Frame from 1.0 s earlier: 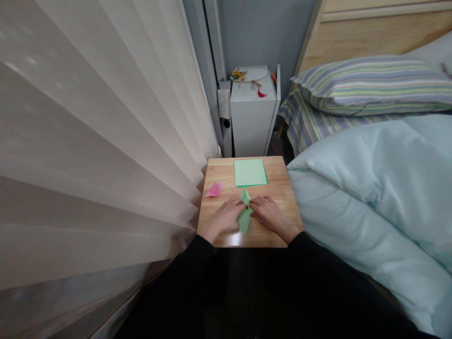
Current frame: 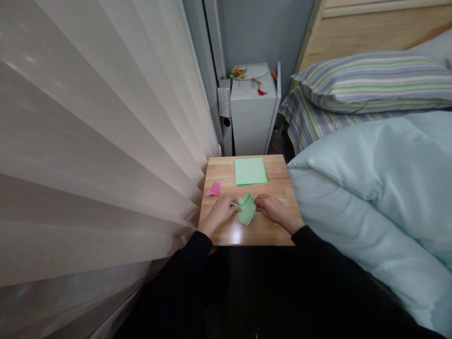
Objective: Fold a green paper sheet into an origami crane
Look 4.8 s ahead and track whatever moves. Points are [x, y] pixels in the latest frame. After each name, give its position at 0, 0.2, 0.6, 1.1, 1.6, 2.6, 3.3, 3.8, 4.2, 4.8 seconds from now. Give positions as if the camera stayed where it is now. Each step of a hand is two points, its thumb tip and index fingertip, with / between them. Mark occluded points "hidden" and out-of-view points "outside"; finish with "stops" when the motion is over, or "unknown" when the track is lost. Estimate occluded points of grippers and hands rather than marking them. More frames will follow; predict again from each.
light green origami paper with folds: [246, 209] [249, 207] [250, 207] [251, 199] [247, 200] [252, 203] [250, 206] [251, 206] [249, 206] [248, 202]
left hand: [240, 208]/[240, 207] [239, 203]/[242, 205] [237, 212]/[246, 211] [245, 204]/[245, 206] [243, 195]/[243, 199] [243, 207]/[240, 206] [242, 207]/[250, 199] [244, 205]/[250, 200] [243, 202]/[250, 200] [243, 201]/[245, 192]
right hand: [258, 207]/[257, 210] [260, 205]/[259, 208] [260, 205]/[259, 208] [264, 201]/[257, 204] [257, 196]/[256, 202] [266, 205]/[261, 198] [257, 205]/[253, 205] [256, 202]/[252, 201] [257, 202]/[251, 201] [255, 202]/[249, 198]

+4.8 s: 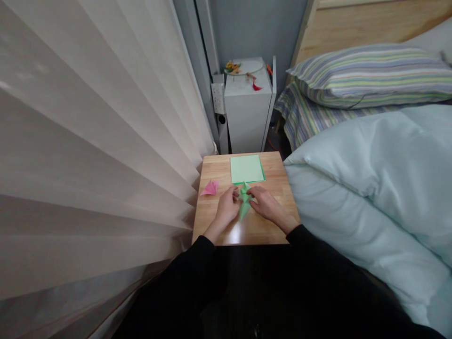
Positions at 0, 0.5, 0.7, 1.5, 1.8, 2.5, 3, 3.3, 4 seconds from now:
light green origami paper with folds: [244, 201] [242, 191] [245, 192] [241, 192] [243, 190] [244, 190] [249, 190] [246, 184] [245, 185]
left hand: [239, 201]/[241, 191] [242, 193]/[241, 185] [244, 191]/[245, 184] [247, 199]/[244, 190] [245, 195]/[246, 181] [247, 197]/[249, 181] [240, 188]/[246, 175] [246, 189]/[245, 179] [235, 178]/[238, 172]
right hand: [251, 200]/[246, 197] [247, 197]/[245, 194] [249, 193]/[245, 189] [249, 191]/[245, 187] [252, 188]/[248, 186] [250, 190]/[251, 186] [259, 189]/[255, 182] [258, 185]/[253, 182] [255, 181]/[251, 174]

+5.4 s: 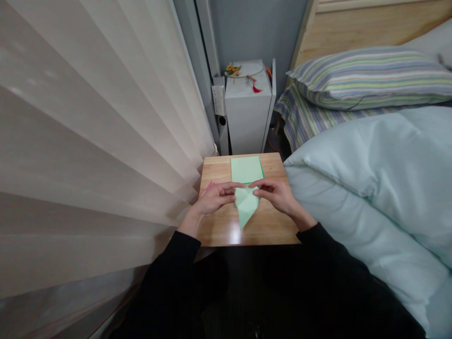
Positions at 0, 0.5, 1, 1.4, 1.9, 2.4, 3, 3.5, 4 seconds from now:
light green origami paper with folds: [246, 203] [248, 210] [246, 207] [247, 203] [243, 203] [244, 192] [243, 190] [245, 190] [240, 194]
left hand: [239, 201]/[243, 188] [240, 204]/[244, 193] [242, 200]/[244, 190] [244, 200]/[245, 192] [241, 192]/[241, 190] [241, 184]/[237, 185] [246, 187]/[243, 183] [246, 191]/[246, 176] [249, 194]/[245, 180]
right hand: [252, 194]/[250, 189] [251, 201]/[250, 193] [252, 198]/[251, 193] [249, 198]/[249, 194] [249, 193]/[249, 190] [252, 184]/[252, 187] [246, 190]/[252, 195] [248, 190]/[252, 187] [246, 192]/[240, 187]

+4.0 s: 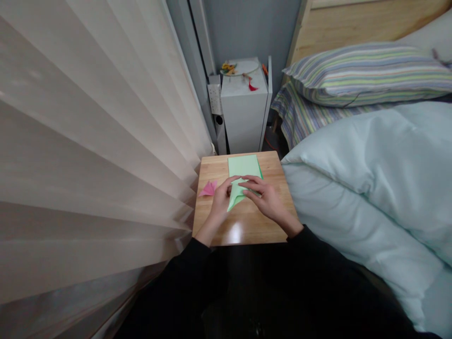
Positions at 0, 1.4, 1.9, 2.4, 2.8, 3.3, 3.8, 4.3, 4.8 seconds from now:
light green origami paper with folds: [237, 193] [249, 189] [243, 186] [248, 187] [248, 193] [247, 199] [247, 195] stops
left hand: [247, 193]/[243, 180] [244, 186]/[241, 187] [235, 182]/[234, 183] [250, 192]/[240, 180] [252, 190]/[243, 186] [251, 189]/[245, 194] [251, 189]/[245, 187] [248, 189]/[245, 189] [247, 187]/[244, 187]
right hand: [243, 191]/[237, 187] [252, 182]/[253, 182] [259, 175]/[261, 177] [250, 183]/[264, 176] [245, 187]/[252, 188] [246, 187]/[252, 196] [248, 188]/[249, 189] stops

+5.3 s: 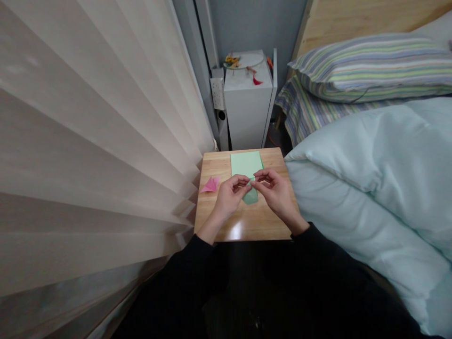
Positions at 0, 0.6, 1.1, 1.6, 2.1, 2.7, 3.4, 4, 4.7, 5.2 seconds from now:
left hand: [254, 185]/[250, 183] [256, 186]/[249, 185] [245, 177]/[247, 176] [243, 175]/[243, 176] [249, 180]/[242, 179] [250, 180]/[247, 183] [248, 179]/[246, 183] [251, 182]/[249, 186] stops
right hand: [251, 181]/[255, 177] [256, 175]/[257, 183] [250, 183]/[252, 183] [251, 181]/[251, 182] [248, 183]/[252, 186] [248, 185]/[249, 187] [246, 186]/[246, 189] [247, 185]/[253, 194] [246, 186]/[247, 193] [250, 187]/[255, 198]

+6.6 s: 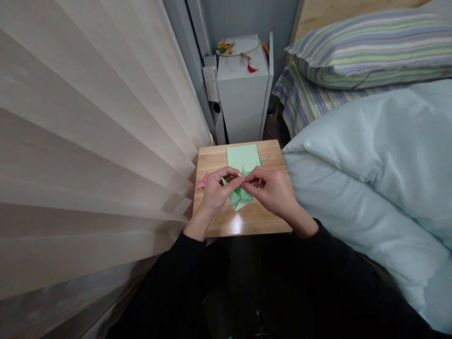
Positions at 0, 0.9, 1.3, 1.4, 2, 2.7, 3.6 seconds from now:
light green origami paper with folds: [239, 192] [244, 187] [244, 187] [244, 187] [249, 173] [250, 190] [247, 197]
left hand: [247, 178]/[241, 179] [238, 171]/[234, 172] [247, 177]/[237, 173] [247, 178]/[239, 174] [240, 173]/[235, 170] [248, 175]/[249, 178] [253, 178]/[250, 179]
right hand: [241, 183]/[246, 189] [247, 177]/[250, 185] [248, 178]/[249, 188] [248, 178]/[248, 188] [260, 170]/[256, 170] [249, 172]/[250, 176] [251, 174]/[253, 178]

